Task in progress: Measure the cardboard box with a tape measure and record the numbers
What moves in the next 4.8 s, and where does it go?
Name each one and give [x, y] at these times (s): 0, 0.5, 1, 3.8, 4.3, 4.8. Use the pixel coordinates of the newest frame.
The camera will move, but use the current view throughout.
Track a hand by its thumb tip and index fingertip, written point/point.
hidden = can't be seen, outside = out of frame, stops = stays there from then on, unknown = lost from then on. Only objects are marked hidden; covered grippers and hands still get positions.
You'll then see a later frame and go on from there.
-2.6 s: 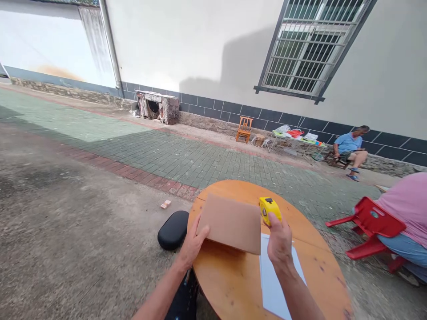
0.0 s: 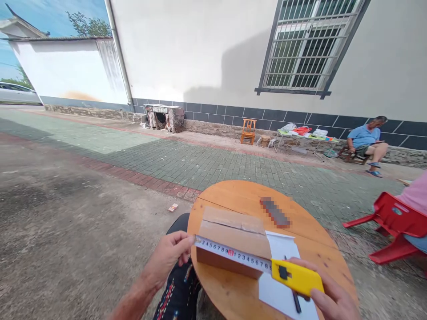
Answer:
brown cardboard box: [232, 242] [232, 242] [232, 242] [232, 242] [233, 239] [234, 224]
yellow tape measure: [298, 277] [281, 223] [283, 224] [230, 312] [229, 301] [240, 257]
left hand: [196, 236]/[190, 251] [205, 211]/[196, 219] [209, 212]/[197, 219] [235, 225]/[238, 230] [232, 237]/[237, 240] [238, 201]/[239, 208]
right hand: [307, 282]/[294, 263] [289, 220]/[281, 223] [290, 221]/[282, 227] unknown

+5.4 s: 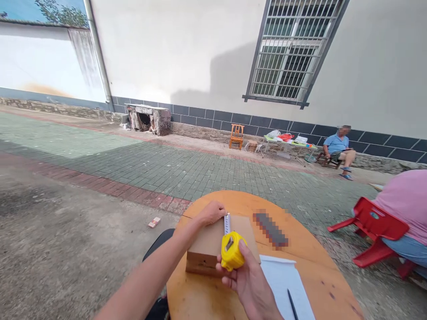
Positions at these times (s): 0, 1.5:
yellow tape measure: [233, 251] [228, 316]
right hand: [239, 240]/[225, 247] [226, 316]/[218, 317]

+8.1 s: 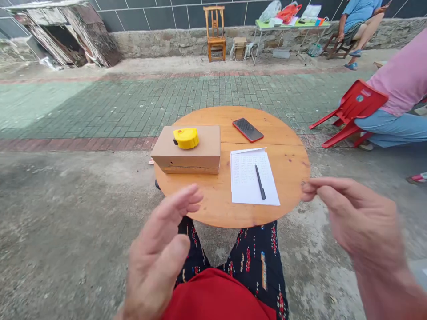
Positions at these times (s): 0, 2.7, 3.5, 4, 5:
black pen: [260, 182] [370, 229] [292, 212] [290, 207] [276, 190]

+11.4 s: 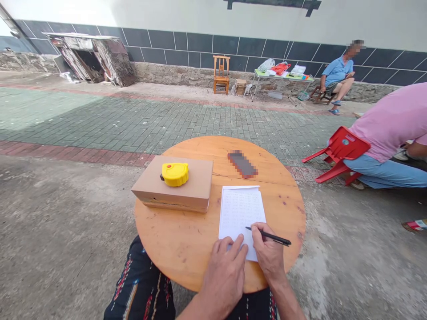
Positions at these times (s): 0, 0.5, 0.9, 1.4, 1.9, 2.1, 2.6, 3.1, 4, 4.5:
right hand: [254, 226]/[251, 231] [253, 226]/[250, 232] [253, 226]/[250, 232] [257, 225]/[254, 230] [255, 225]/[252, 231] [255, 226]/[252, 230] [255, 226]/[252, 231] [256, 226]/[253, 232] [272, 224]/[262, 215] [282, 226]/[269, 215]

